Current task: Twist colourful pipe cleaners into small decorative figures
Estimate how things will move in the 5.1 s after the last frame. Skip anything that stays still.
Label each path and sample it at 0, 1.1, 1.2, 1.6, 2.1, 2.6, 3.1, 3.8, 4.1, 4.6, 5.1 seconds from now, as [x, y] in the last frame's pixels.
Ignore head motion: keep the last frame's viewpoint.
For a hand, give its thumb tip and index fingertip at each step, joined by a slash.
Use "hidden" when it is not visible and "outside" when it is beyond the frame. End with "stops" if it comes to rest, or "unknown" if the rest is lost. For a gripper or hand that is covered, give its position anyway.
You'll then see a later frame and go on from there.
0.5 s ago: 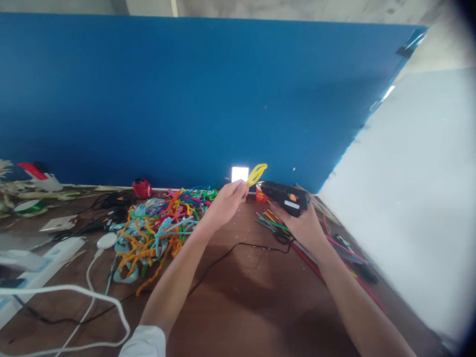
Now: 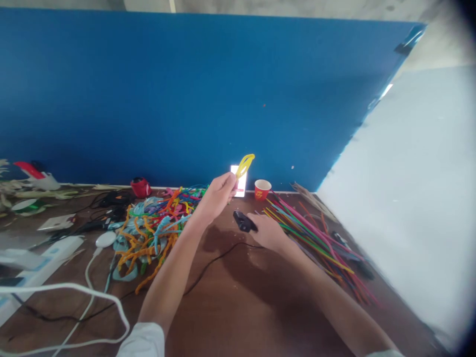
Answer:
black hot glue gun: [245, 222] [237, 247] stops
looped yellow pipe cleaner figure: [245, 166] [247, 168] [248, 168] [249, 170] [253, 172] [257, 176] [260, 181] [262, 185] stops
single yellow pipe cleaner: [309, 241] [309, 241] [309, 241] [309, 241] [292, 186] [297, 188] [263, 198] [282, 230] [283, 232] [284, 236] [286, 238]
left hand: [239, 174]/[235, 191] [241, 177]/[236, 193] [241, 177]/[237, 193] [243, 177]/[237, 193] [246, 180]/[241, 195] [249, 183]/[247, 199] [255, 188]/[252, 203] [254, 193]/[251, 205] [253, 195]/[252, 206] [257, 190]/[252, 207] [255, 187]/[248, 209]
right hand: [253, 228]/[249, 226] [250, 236]/[250, 235] [258, 220]/[256, 219] [278, 212]/[275, 214] [293, 188]/[291, 189] [298, 194]/[297, 191] [266, 204]/[261, 199] [266, 203]/[264, 201] [266, 203]/[264, 202] [263, 205]/[262, 204] [263, 206]/[260, 205]

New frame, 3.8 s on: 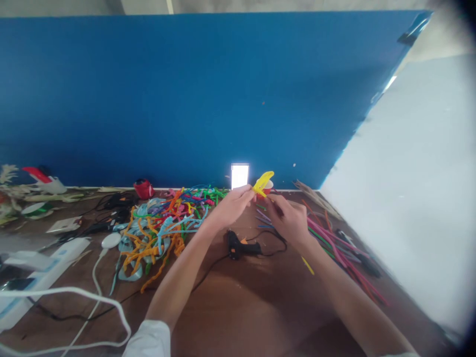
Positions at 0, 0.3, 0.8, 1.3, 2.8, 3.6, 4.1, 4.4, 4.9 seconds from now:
looped yellow pipe cleaner figure: [263, 182] [263, 183] [265, 182] [265, 185] [268, 193] [272, 200] [270, 205] [266, 191] [268, 187]
single yellow pipe cleaner: [284, 228] [285, 230] [286, 234] [288, 236] [319, 219] [285, 203] [275, 202] [269, 200] [308, 218]
left hand: [255, 191]/[253, 203] [254, 193]/[254, 204] [258, 188]/[253, 205] [256, 185]/[249, 207] [261, 197]/[254, 209] [260, 198]/[244, 211] [261, 206]/[248, 215] [257, 192]/[248, 208] [260, 190]/[255, 207]
right hand: [267, 201]/[265, 199] [268, 201]/[266, 200] [265, 203]/[264, 202] [265, 204]/[262, 203] [270, 206]/[264, 207] [268, 205]/[270, 210] [276, 197]/[278, 206] [270, 204]/[272, 213] [263, 210]/[264, 217]

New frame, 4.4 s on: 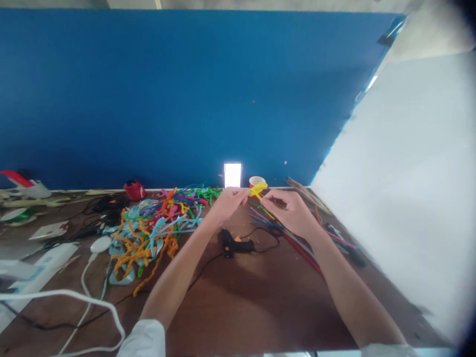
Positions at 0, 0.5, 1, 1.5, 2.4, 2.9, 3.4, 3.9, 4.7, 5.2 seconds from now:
looped yellow pipe cleaner figure: [257, 188] [259, 185] [263, 191] [267, 210] [262, 187] [270, 192] [259, 181] stops
single yellow pipe cleaner: [260, 196] [297, 212] [255, 198] [266, 199] [260, 196] [260, 198] [259, 190] stops
left hand: [249, 190]/[241, 206] [252, 187]/[247, 204] [252, 191]/[240, 207] [260, 207]/[244, 218] [254, 189]/[246, 207] [260, 197]/[247, 212] [249, 187]/[250, 185] [250, 191]/[252, 185] stops
right hand: [261, 201]/[264, 210] [256, 207]/[256, 214] [254, 204]/[256, 213] [266, 197]/[266, 202] [259, 202]/[259, 209] [263, 195]/[264, 202] [261, 194]/[273, 207] stops

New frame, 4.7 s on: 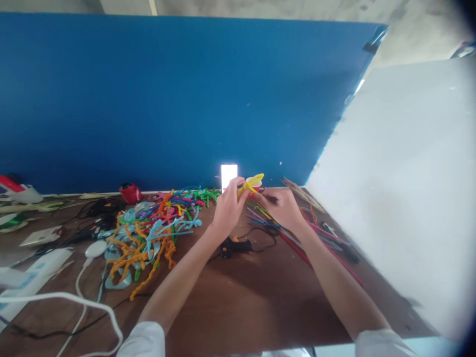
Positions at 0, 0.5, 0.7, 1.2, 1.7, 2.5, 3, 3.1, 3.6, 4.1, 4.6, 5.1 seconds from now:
looped yellow pipe cleaner figure: [253, 182] [254, 182] [254, 183] [254, 182] [260, 196] [250, 197] [258, 187] [260, 188] [260, 197] [258, 185] stops
single yellow pipe cleaner: [253, 190] [253, 190] [252, 190] [251, 192] [253, 197] [254, 202] [252, 194] stops
left hand: [248, 190]/[244, 181] [247, 191]/[246, 183] [244, 190]/[242, 182] [247, 185]/[235, 179] [252, 196]/[244, 185] [246, 200]/[253, 187] [249, 189]/[241, 175] [250, 188]/[240, 175] [251, 201]/[248, 184] [248, 190]/[239, 173] [249, 192]/[238, 176] [249, 189]/[240, 180]
right hand: [255, 195]/[269, 208] [256, 195]/[270, 208] [256, 195]/[268, 207] [254, 196]/[262, 208] [258, 198]/[256, 199] [256, 200]/[255, 204] [250, 200]/[250, 207] [250, 199]/[249, 207] [261, 196]/[261, 200] [260, 196]/[261, 201] [261, 196]/[259, 199] [259, 198]/[255, 198]

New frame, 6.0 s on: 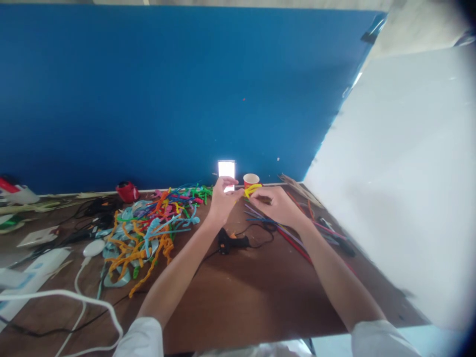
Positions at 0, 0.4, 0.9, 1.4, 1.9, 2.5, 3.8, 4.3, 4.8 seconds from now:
looped yellow pipe cleaner figure: [251, 189] [253, 187] [252, 203] [250, 186] [249, 184] [252, 183] [261, 184] stops
left hand: [244, 190]/[234, 183] [247, 191]/[236, 184] [244, 201]/[240, 188] [246, 185]/[244, 185] [247, 185]/[245, 182] [244, 183]/[240, 178] [236, 179]/[238, 180] [245, 185]/[241, 186] [244, 184]/[240, 186]
right hand: [251, 200]/[253, 207] [252, 199]/[248, 201] [255, 201]/[252, 202] [254, 196]/[254, 201] [254, 196]/[255, 201] [254, 201]/[255, 208] [261, 183]/[258, 183] stops

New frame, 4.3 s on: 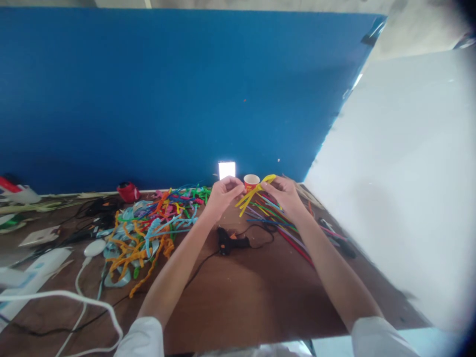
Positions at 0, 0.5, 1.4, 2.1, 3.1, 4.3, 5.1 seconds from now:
left hand: [246, 186]/[242, 187] [245, 185]/[241, 187] [245, 185]/[239, 182] [245, 187]/[242, 184] [241, 181]/[240, 194] [255, 203]/[252, 192] [248, 190]/[246, 190]

